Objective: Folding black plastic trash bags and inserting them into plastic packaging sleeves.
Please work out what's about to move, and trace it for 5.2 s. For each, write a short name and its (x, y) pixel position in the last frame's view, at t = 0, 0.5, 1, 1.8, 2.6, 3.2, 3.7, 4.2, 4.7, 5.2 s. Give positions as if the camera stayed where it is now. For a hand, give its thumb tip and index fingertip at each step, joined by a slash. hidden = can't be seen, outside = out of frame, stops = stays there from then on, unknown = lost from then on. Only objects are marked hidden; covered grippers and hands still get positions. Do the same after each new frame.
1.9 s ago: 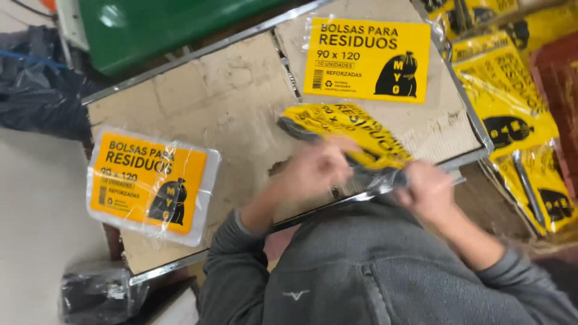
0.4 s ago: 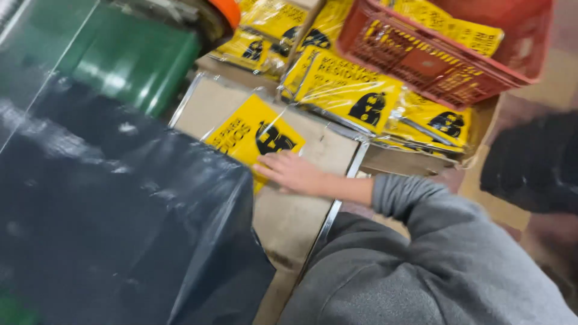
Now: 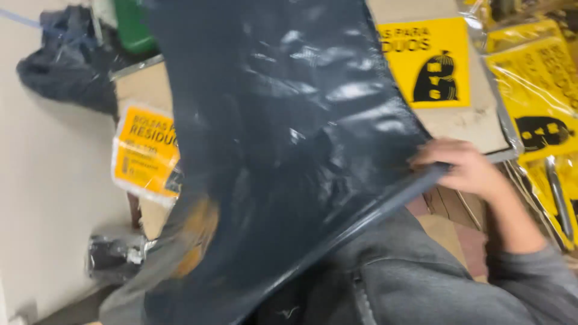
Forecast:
black plastic trash bags: (280, 144) (265, 98) (268, 105) (267, 115) (273, 135) (291, 134) (277, 131) (286, 129) (291, 133) (300, 145)
left hand: (164, 224)/(170, 215) (164, 127)/(140, 123) (199, 219)/(195, 225) (196, 122)/(188, 121) (143, 136)/(175, 133) (183, 126)/(178, 117) (200, 198)/(199, 188) (254, 164)/(227, 146) (244, 170)/(218, 147) (269, 212)/(267, 208)
right hand: (423, 174)/(419, 160) (388, 33)/(379, 46) (396, 116)/(401, 116) (338, 25)/(346, 12) (372, 72)/(362, 67) (352, 46)/(354, 41) (391, 126)/(388, 118) (318, 139)/(322, 105) (326, 114)/(338, 84) (282, 207)/(272, 191)

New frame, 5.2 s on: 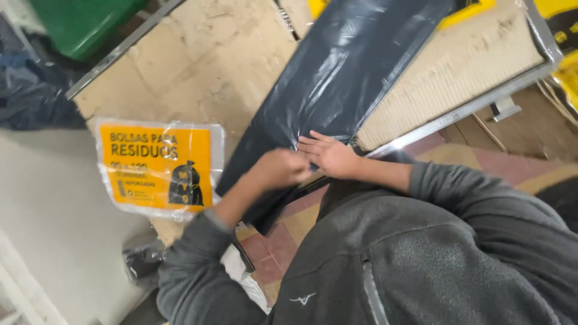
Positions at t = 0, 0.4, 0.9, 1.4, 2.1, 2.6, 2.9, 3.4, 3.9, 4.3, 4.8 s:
yellow printed packaging sleeve: (461, 11) (461, 11) (461, 11) (461, 11) outside outside outside outside outside (363, 65) outside
black plastic trash bags: (330, 90) (344, 70) (346, 63) (457, 28) (498, 82) (468, 67) (462, 65) (346, 97) (356, 107) (395, 126) (512, 59)
left hand: (305, 173)/(300, 167) (285, 104)/(298, 107) (318, 38)/(292, 25) (370, 6)/outside (375, 30)/(364, 14) (357, 36)/(353, 35) (346, 62)/(340, 46) (281, 71)/(275, 62) (294, 109)/(296, 89) (330, 174)/(334, 158) (476, 148)/(508, 138)
right hand: (316, 163)/(303, 148) (367, 113)/(353, 118) (397, 85)/(404, 75) (519, 24)/(525, 19) (562, 100)/(564, 88) (532, 71)/(532, 56) (524, 65)/(520, 55) (424, 112)/(421, 111) (387, 47)/(391, 49) (425, 122)/(429, 119) outside

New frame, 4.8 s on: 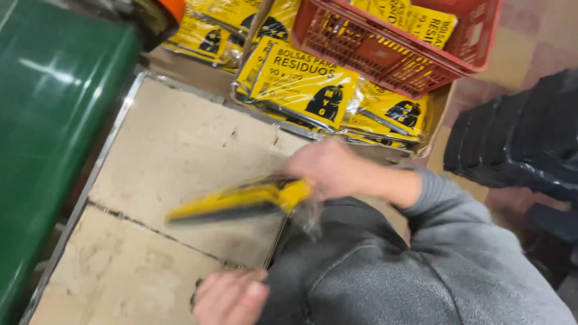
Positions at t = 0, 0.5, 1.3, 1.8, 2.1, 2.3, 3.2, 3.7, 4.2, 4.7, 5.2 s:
filled yellow trash bag package: (303, 83) (303, 83) (300, 76) (369, 112) (370, 73) (370, 52) hidden hidden hidden hidden hidden
black plastic trash bags: hidden hidden hidden hidden hidden (9, 200) (108, 285) (72, 197) (72, 204) (120, 209) (107, 208)
left hand: (259, 280)/(254, 277) (199, 232)/(195, 226) (166, 322)/(166, 318) outside/(11, 274) outside outside/(5, 271) outside outside outside (165, 286)/(144, 294) (120, 219)/(88, 212)

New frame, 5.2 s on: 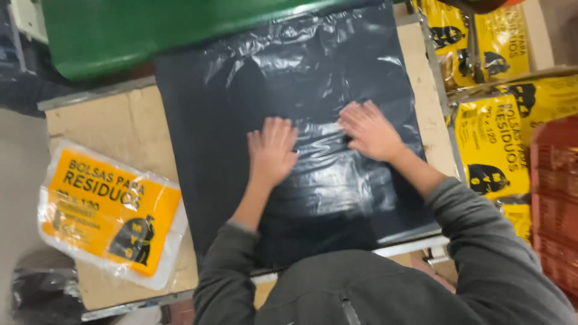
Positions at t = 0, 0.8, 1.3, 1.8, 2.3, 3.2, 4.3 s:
black plastic trash bags: (298, 135) (310, 144) (293, 157) (298, 158) (290, 164) (279, 172) (345, 162)
left hand: (296, 154)/(289, 126) (195, 91)/(226, 91) (170, 134)/(169, 133) unknown
right hand: (357, 138)/(350, 110) (395, 50)/(394, 41) (413, 90)/(400, 85) (434, 74)/(432, 72) (398, 184)/(394, 171) (321, 147)/(331, 121) (352, 208)/(342, 207)

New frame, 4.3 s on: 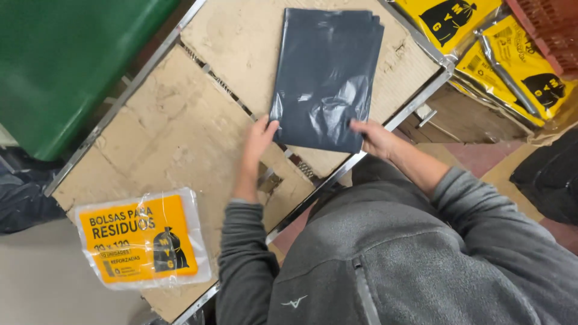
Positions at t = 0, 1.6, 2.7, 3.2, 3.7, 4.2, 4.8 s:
black plastic trash bags: (325, 79) (325, 99) (385, 47) (372, 133) (315, 130) (310, 132) (358, 155)
yellow printed packaging sleeve: hidden (128, 235) (234, 81) (242, 76) (256, 74) (240, 69) (309, 96)
left hand: (272, 118)/(272, 119) (165, 222)/(161, 223) (274, 108)/(271, 106) (281, 116)/(272, 106) (238, 123)/(228, 120) (236, 134)/(230, 128) (313, 176)/(308, 158)
right hand: (351, 122)/(342, 125) (359, 91)/(364, 86) (416, 70)/(426, 56) (424, 127)/(421, 113) (376, 156)/(376, 164) (304, 64)/(307, 65) (389, 109)/(390, 113)

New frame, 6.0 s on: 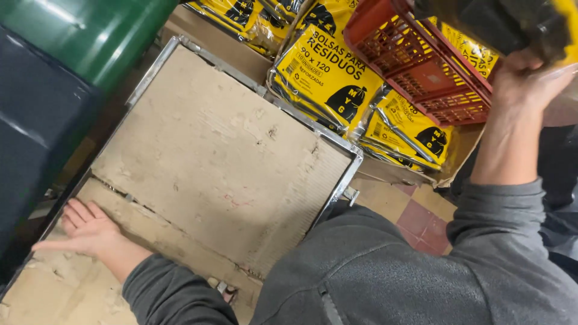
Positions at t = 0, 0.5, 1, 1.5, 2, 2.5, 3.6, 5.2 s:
yellow printed packaging sleeve: (515, 27) (520, 16) hidden hidden hidden hidden hidden hidden
black plastic trash bags: (38, 135) (70, 175) (114, 243) (166, 243) (134, 157) (128, 142) (184, 147) (215, 160)
left hand: (37, 242)/(61, 204) (84, 287)/(75, 267) outside outside outside (155, 289)/(152, 296) (162, 168)/(130, 153) unknown
right hand: outside/(562, 28) outside (237, 168)/(215, 136) (267, 164)/(256, 159) (163, 20)/(167, 24) (262, 76)/(271, 81) (176, 147)/(147, 132) (196, 48)/(190, 46)

